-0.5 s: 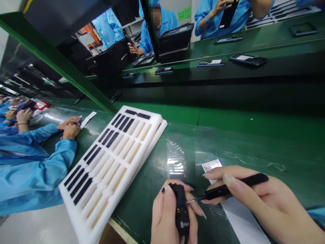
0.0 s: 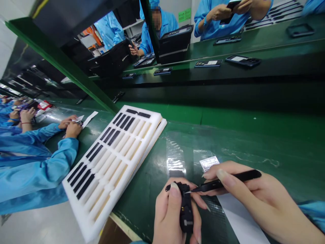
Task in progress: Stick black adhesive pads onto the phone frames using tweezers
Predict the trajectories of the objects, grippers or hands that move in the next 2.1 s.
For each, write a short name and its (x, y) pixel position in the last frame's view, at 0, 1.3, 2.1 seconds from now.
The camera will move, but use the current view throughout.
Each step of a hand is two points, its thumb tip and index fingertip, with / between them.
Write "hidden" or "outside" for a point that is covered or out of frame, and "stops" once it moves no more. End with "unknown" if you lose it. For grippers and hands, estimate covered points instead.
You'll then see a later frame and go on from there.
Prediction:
black tweezers: (227, 181) (232, 149) (219, 125)
stack of small black plastic parts: (185, 207) (194, 172) (197, 150)
left hand: (173, 184)/(193, 188) (184, 181)/(201, 169) (185, 149)/(198, 137)
right hand: (216, 175)/(205, 194) (226, 144)/(221, 156) (216, 120)/(210, 128)

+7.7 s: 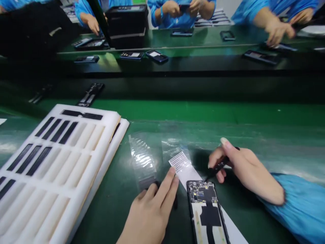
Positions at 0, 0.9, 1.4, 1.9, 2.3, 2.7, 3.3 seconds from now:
black tweezers: (221, 164) (205, 163) (193, 153) (215, 169) (213, 171) (224, 179) hidden
stack of small black plastic parts: (172, 197) hidden hidden (169, 207) (128, 216) (158, 238) outside
black and silver phone frame: (208, 218) (208, 218) (208, 218) (208, 218) (208, 218) (208, 218) (199, 215)
left hand: (154, 202)/(176, 179) (168, 196)/(180, 179) (164, 199)/(179, 178) (169, 204)/(173, 185) (137, 214)/(134, 189) outside/(169, 225) outside
right hand: (220, 142)/(211, 171) (199, 167)/(192, 169) (185, 154)/(180, 160) (207, 164)/(200, 169) (206, 169)/(197, 170) (212, 182)/(208, 188) outside

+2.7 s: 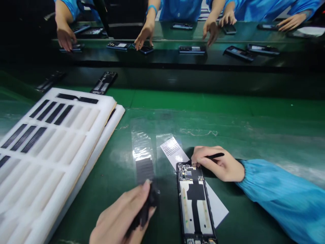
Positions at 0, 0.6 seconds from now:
stack of small black plastic parts: (146, 205) outside
black and silver phone frame: (196, 202) (188, 196)
left hand: (150, 214)/(156, 194) outside
right hand: (199, 161)/(194, 167) (278, 240)/(245, 226)

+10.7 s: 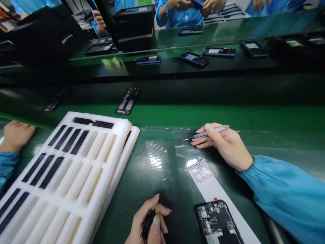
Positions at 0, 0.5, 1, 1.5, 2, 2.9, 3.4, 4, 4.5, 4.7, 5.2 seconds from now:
black tweezers: (207, 133) (203, 135) (203, 136) (200, 203) (196, 212) (249, 162) (234, 183) (234, 185) (227, 176) (228, 174) (249, 217)
stack of small black plastic parts: hidden hidden hidden (172, 243) (171, 242) (165, 223) hidden hidden hidden hidden outside
right hand: (202, 124)/(196, 134) (199, 129)/(193, 137) (197, 131)/(191, 140) (194, 196)/(187, 219) (192, 205)/(182, 221) (240, 157)/(222, 171) (227, 181)/(216, 182) (229, 184)/(217, 183) (225, 175)/(215, 185) (224, 173)/(216, 188) (248, 218)/(223, 216)

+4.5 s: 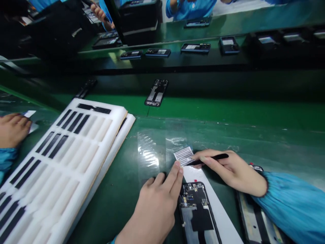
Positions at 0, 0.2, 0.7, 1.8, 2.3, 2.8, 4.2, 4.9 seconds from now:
black tweezers: (206, 160) (206, 157) (213, 188) (206, 186) (213, 208) hidden outside outside
stack of small black plastic parts: hidden hidden (113, 199) outside outside outside hidden (132, 236)
black and silver phone frame: (199, 218) (199, 218) (199, 218) (199, 218) (199, 218) (194, 215) (193, 214) (201, 207)
left hand: (164, 196)/(181, 170) (162, 195)/(180, 170) (119, 205)/(122, 181) outside outside outside outside/(202, 232) (130, 232)/(138, 210)
right hand: (203, 158)/(195, 167) (201, 155)/(195, 170) (209, 186)/(195, 190) (200, 186)/(188, 184) (205, 210)/(194, 207) outside outside (248, 243)/(239, 241)

